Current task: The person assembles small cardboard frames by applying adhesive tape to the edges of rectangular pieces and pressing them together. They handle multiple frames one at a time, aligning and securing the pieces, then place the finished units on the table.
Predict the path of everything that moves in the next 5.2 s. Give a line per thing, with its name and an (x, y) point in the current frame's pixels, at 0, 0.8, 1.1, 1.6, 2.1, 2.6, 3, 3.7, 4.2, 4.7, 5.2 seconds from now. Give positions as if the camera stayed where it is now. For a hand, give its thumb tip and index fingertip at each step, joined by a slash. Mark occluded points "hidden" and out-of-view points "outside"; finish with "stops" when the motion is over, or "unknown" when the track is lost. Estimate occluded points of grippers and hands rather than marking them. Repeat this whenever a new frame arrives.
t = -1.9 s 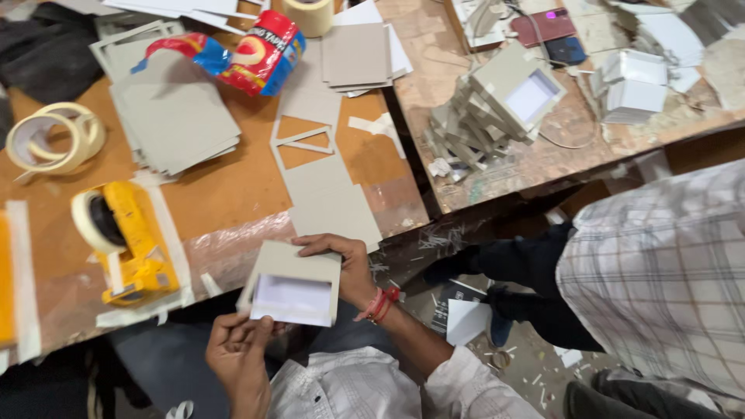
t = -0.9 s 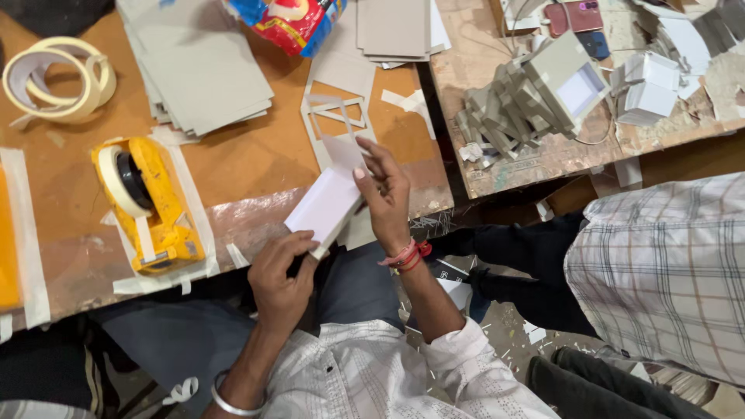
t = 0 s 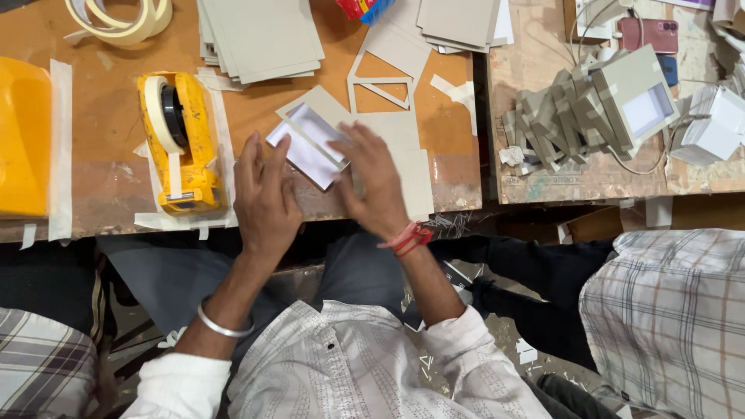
left hand: (287, 180)/(284, 144) (300, 196)/(295, 179) (303, 198)/(299, 183) (282, 182)/(283, 167) (296, 169)/(289, 145) (301, 167)/(288, 158) (297, 172)/(289, 158) (294, 170)/(290, 155) (287, 178)/(283, 159) (307, 231)/(299, 186) (303, 230)/(300, 198)
right hand: (343, 176)/(332, 145) (348, 197)/(348, 186) (353, 198)/(353, 187) (344, 211)/(354, 201) (355, 174)/(367, 166) (338, 160)/(339, 145) (340, 158)/(339, 148) (340, 172)/(332, 158) (329, 206)/(332, 160) (337, 239)/(330, 156) (333, 229)/(335, 215)

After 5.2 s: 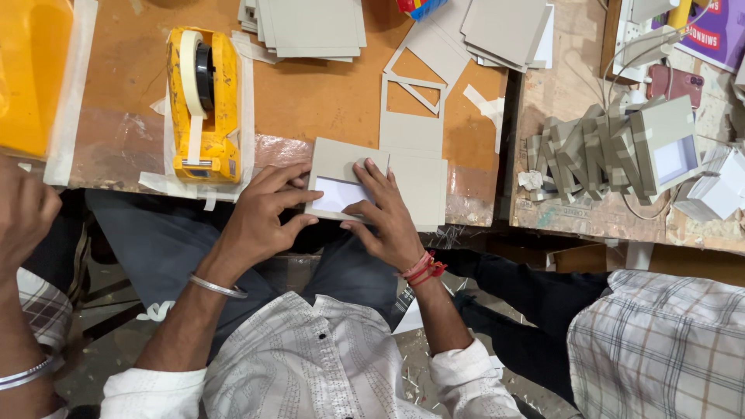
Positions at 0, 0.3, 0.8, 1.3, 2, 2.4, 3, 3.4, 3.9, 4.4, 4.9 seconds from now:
small piece of masking tape: hidden hidden hidden hidden hidden hidden (194, 170) (133, 88) (178, 188) (283, 200) (284, 198)
small piece of masking tape: hidden hidden hidden hidden hidden hidden hidden hidden (227, 206) (315, 215) (317, 212)
left hand: (317, 224)/(320, 192) (314, 226)/(317, 204) (311, 224)/(316, 200) (310, 222)/(312, 206) (310, 221)/(309, 201) (166, 148)/(162, 138) (196, 175)/(194, 181) (197, 147)/(127, 95) (230, 207)/(180, 193) (317, 215)/(288, 198) (318, 211)/(292, 196)

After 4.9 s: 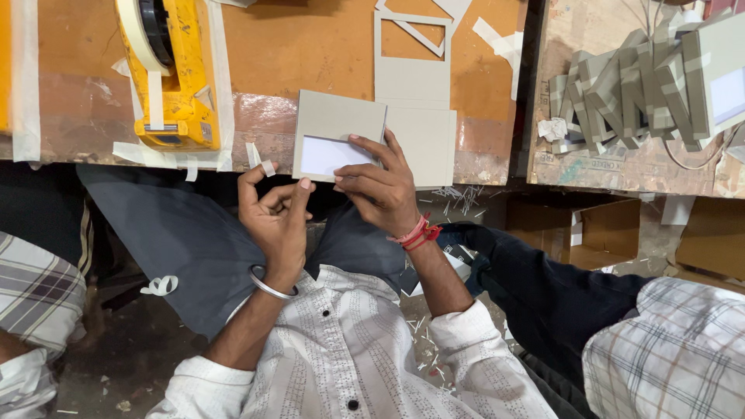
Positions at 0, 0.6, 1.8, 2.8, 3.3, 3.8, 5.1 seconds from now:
small piece of masking tape: (268, 168) (272, 164) (312, 214) (227, 142) (267, 148) (306, 107) hidden
left hand: (306, 181)/(276, 166) (308, 174)/(274, 163) (324, 194)/(308, 192) (288, 179)/(221, 133) (295, 182)/(263, 142) (312, 171)/(301, 105) (308, 174)/(294, 105)
right hand: (342, 187)/(343, 187) (340, 187)/(344, 187) (343, 186)/(341, 179) (336, 178)/(323, 160) (351, 171)/(335, 154) (334, 179)/(334, 168) (341, 172)/(322, 166)

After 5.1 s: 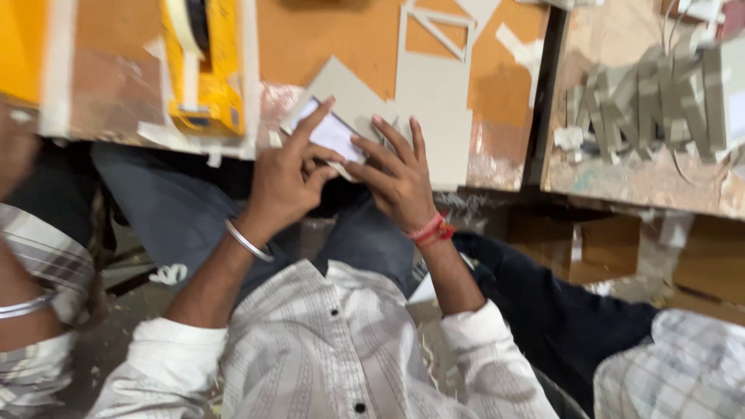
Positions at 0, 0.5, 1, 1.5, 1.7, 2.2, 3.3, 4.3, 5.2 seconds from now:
left hand: (333, 172)/(328, 102) (324, 185)/(312, 117) (329, 189)/(323, 119) (326, 190)/(323, 123) (328, 190)/(323, 121) (330, 192)/(309, 112) (327, 189)/(302, 109) (330, 185)/(307, 107) (329, 176)/(305, 113)
right hand: (366, 173)/(348, 165) (356, 188)/(338, 175) (359, 190)/(346, 180) (353, 184)/(348, 175) (353, 180)/(349, 172) (351, 182)/(347, 171) (350, 181)/(346, 174) (353, 178)/(348, 172) (362, 187)/(348, 176)

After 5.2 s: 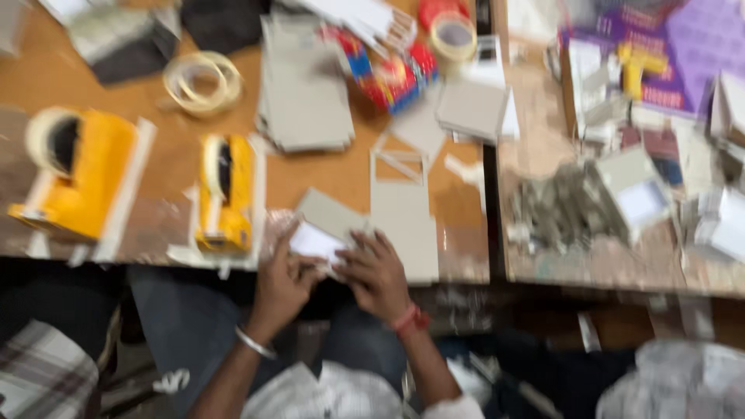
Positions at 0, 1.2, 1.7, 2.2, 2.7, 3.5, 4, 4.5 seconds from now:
small piece of masking tape: hidden (295, 207) (322, 263) (326, 268) (328, 267) hidden hidden hidden
left hand: (321, 272)/(300, 223) (316, 258)/(294, 205) (320, 271)/(325, 273) (323, 268)/(325, 275) (324, 266)/(325, 276) (316, 274)/(303, 270) (321, 273)/(319, 270) (293, 249)/(301, 230)
right hand: (349, 278)/(336, 270) (333, 267)/(330, 255) (335, 268)/(329, 257) (336, 271)/(331, 260) (336, 273)/(332, 262) (341, 269)/(337, 264) (338, 269)/(330, 267) (345, 259)/(331, 241)

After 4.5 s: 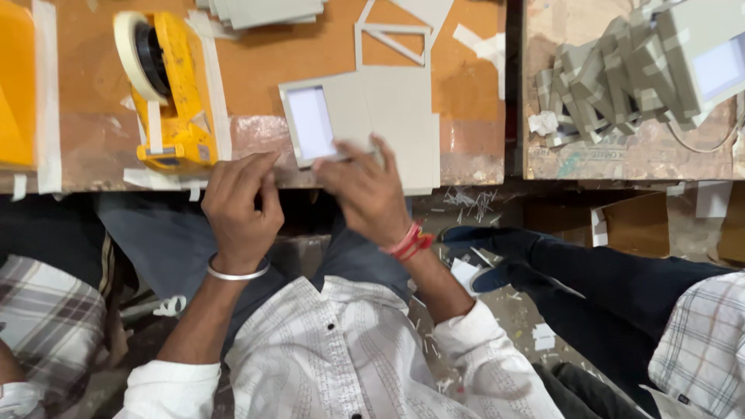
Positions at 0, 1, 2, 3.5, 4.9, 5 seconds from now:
small piece of masking tape: hidden hidden hidden hidden (146, 137) (172, 173)
left hand: (268, 173)/(274, 149) (297, 168)/(291, 157) (290, 165)/(292, 160) (293, 161)/(291, 149) (152, 150)/(160, 162) (172, 171)/(172, 180)
right hand: (334, 180)/(314, 160) (318, 168)/(313, 159) (325, 170)/(319, 156) (351, 165)/(344, 144) (345, 161)/(342, 151) (342, 161)/(341, 150)

